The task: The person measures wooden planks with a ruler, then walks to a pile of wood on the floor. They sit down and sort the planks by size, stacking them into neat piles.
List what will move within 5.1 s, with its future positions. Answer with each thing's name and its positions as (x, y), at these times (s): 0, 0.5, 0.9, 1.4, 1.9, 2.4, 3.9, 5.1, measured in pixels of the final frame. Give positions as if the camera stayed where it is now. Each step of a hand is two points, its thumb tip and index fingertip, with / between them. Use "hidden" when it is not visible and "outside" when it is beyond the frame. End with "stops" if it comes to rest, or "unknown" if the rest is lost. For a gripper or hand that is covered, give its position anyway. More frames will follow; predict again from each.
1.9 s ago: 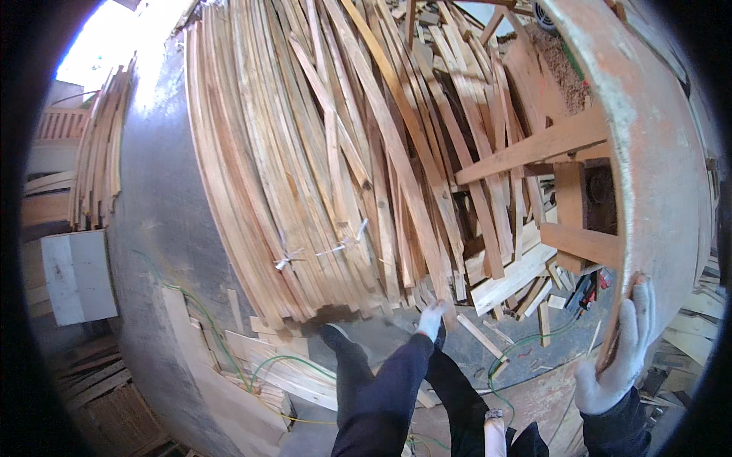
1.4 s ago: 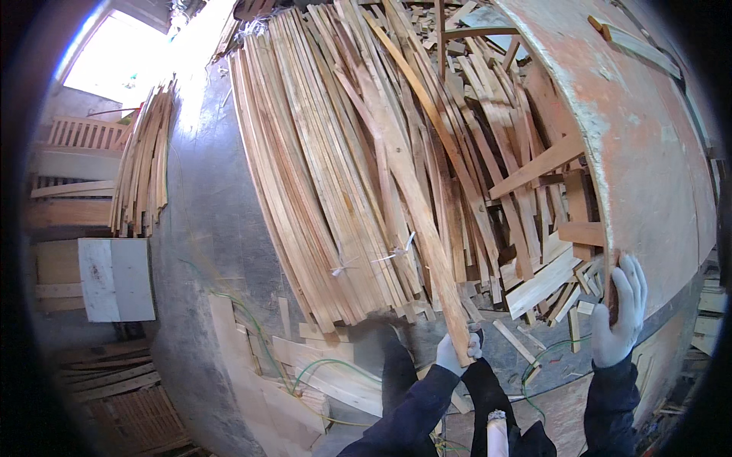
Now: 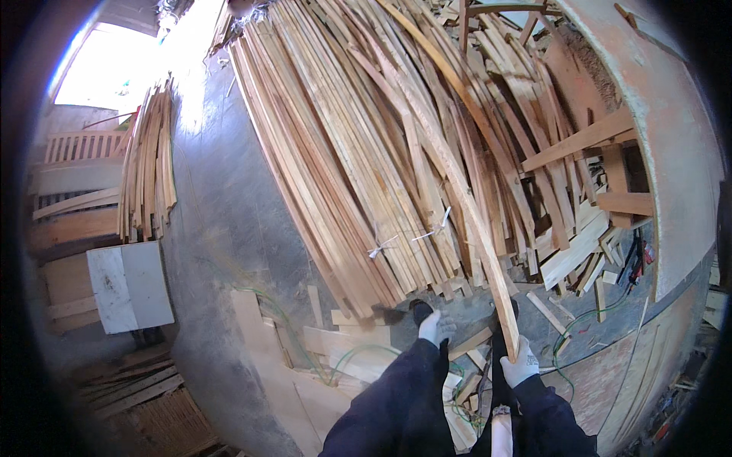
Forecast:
long wooden plank with reddish bark edge: (446, 160) (386, 216) (379, 220) (405, 231) (386, 238) (436, 241) hidden hidden
left hand: (436, 308)/(447, 310) (404, 288)/(404, 290) (389, 296)/(389, 295) (377, 299)/(375, 300) (400, 300)/(403, 300) (460, 260)/(472, 258) unknown
right hand: (507, 358)/(522, 336) (505, 361)/(510, 345) (495, 362)/(496, 348) (495, 358)/(495, 349) (486, 359)/(489, 351) (514, 402)/(523, 395) unknown

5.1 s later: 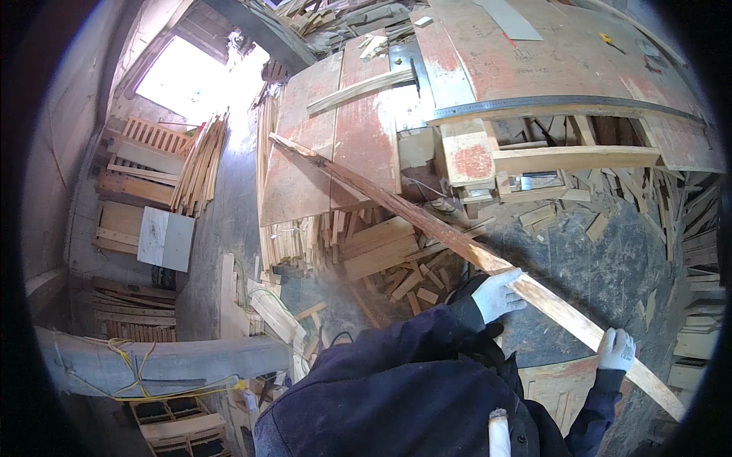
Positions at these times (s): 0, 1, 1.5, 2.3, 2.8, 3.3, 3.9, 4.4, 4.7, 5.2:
long wooden plank with reddish bark edge: (492, 264) (605, 158) (607, 100) (631, 101) (591, 104) (591, 108) (593, 85) (581, 82) (570, 84) (567, 87)
sliding wooden saw carriage with steel ruler: (572, 117) (572, 117) (572, 117) (572, 117) (572, 117) (572, 117) (572, 117) (583, 104) (574, 101) (574, 92)
left hand: (515, 271)/(525, 275) (610, 133)/(604, 137) (561, 85)/(558, 85) (585, 85)/(580, 86) (584, 69)/(581, 72) (585, 71)/(583, 74) (585, 70)/(582, 74) (576, 65)/(570, 63) (565, 69)/(557, 64) (563, 69)/(556, 68)
right hand: (611, 334)/(613, 337) (690, 177)/(690, 180) (659, 110)/(657, 108) (642, 97)/(642, 100) (650, 98)/(653, 103) (650, 96)/(653, 101) (633, 88)/(630, 80) stops

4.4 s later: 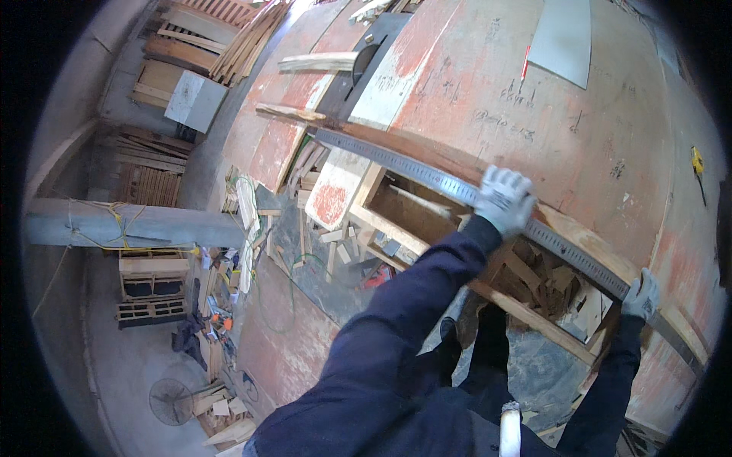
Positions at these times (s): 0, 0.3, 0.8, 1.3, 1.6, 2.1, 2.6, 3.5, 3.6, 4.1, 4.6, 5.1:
long wooden plank with reddish bark edge: (546, 216) (525, 204) (526, 201) (534, 175) (530, 164) (512, 271) (465, 261) (502, 310) (514, 319) (532, 329) (380, 354) (353, 390)
sliding wooden saw carriage with steel ruler: (528, 236) (511, 232) (519, 226) (523, 196) (518, 189) (480, 280) (278, 389) stops
left hand: (531, 199)/(527, 189) (502, 192)/(496, 178) (503, 188)/(495, 179) (513, 164)/(503, 160) (509, 156)/(505, 155) (463, 243)/(462, 237) (335, 248)/(360, 228) (358, 454)/(366, 438) outside/(371, 446) (368, 456)/(380, 444) (310, 371)/(315, 364) (352, 403)/(357, 390)
right hand: (639, 281)/(647, 269) (642, 285)/(649, 273) (643, 284)/(647, 274) (650, 259)/(654, 252) (648, 245)/(652, 239) (606, 309)/(607, 316) (632, 288)/(629, 299) (683, 262)/(688, 266) (687, 266)/(691, 270) (687, 272)/(689, 274) (536, 327)/(553, 321) (409, 385)/(417, 376)

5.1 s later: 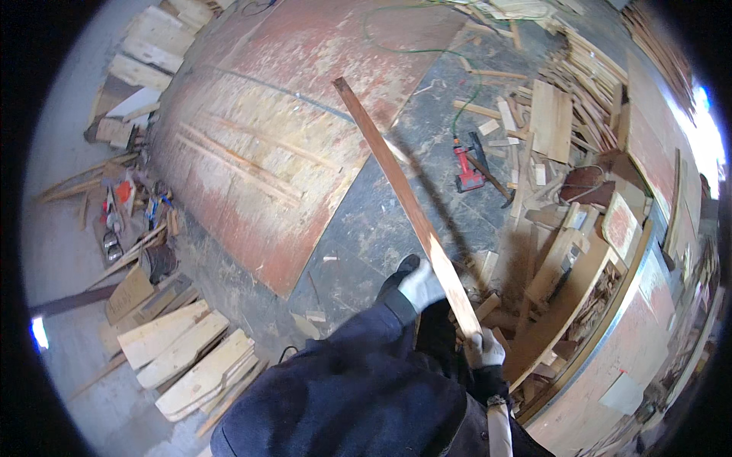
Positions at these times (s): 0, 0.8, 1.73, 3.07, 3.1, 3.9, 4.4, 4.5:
long wooden plank with reddish bark edge: (426, 238) (321, 202) (268, 125) stops
bundle of short wooden strips: (676, 189) (676, 189) (676, 189) (677, 193) (676, 192) (634, 137) (513, 114) (478, 123)
left hand: (426, 259)/(445, 258) (291, 185)/(302, 178) (355, 233)/(359, 231) (484, 155)/(481, 162) (491, 156)/(487, 164) (615, 114)/(612, 132) (531, 98)/(525, 105) (508, 103)/(501, 112)
right hand: (477, 336)/(480, 333) (436, 284)/(442, 283) (483, 264)/(483, 269) (681, 206)/(682, 219) (682, 208)/(682, 221) (648, 138)/(652, 152) (533, 102)/(522, 107) (502, 108)/(494, 119)

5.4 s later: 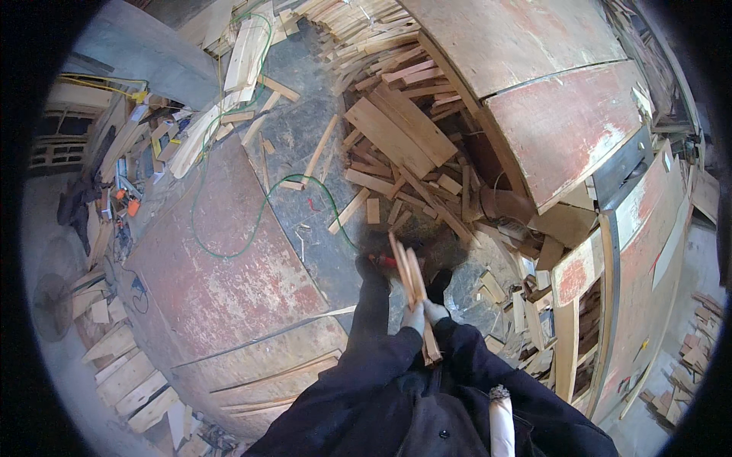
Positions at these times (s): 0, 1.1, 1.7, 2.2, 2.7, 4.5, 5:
bundle of short wooden strips: (415, 294) (426, 254) (454, 207) stops
short wide wooden boards: (400, 129) (400, 129) (400, 129) (400, 129) (400, 129) (396, 117) (304, 103)
left hand: (423, 299)/(416, 300) (430, 276)/(427, 276) (356, 310)/(361, 310) (414, 364)/(415, 365) (353, 299)/(361, 299) (400, 131)/(402, 135) (298, 109)/(301, 110)
right hand: (417, 300)/(422, 302) (430, 264)/(435, 263) (512, 184)/(517, 165) (507, 158)/(517, 134) (505, 112)/(511, 98) unknown

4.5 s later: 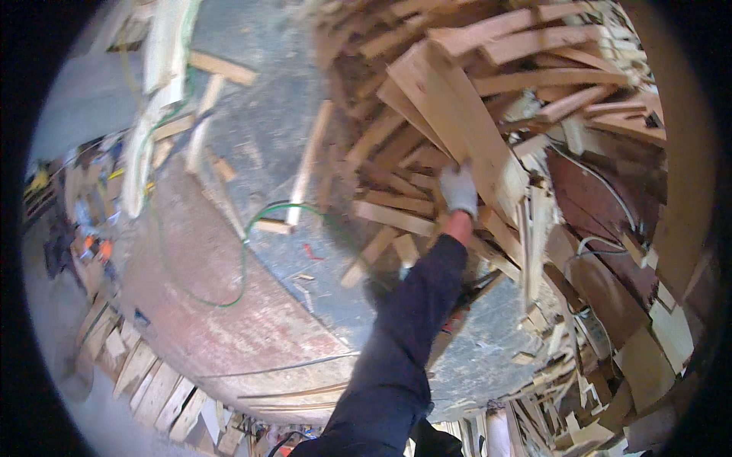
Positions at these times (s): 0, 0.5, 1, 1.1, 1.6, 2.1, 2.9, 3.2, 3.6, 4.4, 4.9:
short wide wooden boards: (457, 123) (238, 156) (172, 48) stops
lit white cigarette: (499, 434) (499, 434) (499, 434) (499, 434) (499, 434) (499, 434) (499, 434) (499, 434) (499, 434) (499, 434) outside
left hand: (465, 156)/(465, 158) (224, 178)/(238, 163) (308, 297)/(308, 292) (354, 353)/(351, 348) (427, 418)/(425, 412) (461, 426)/(462, 422) (453, 425)/(457, 421) (450, 425)/(455, 422) (436, 425)/(443, 422) unknown

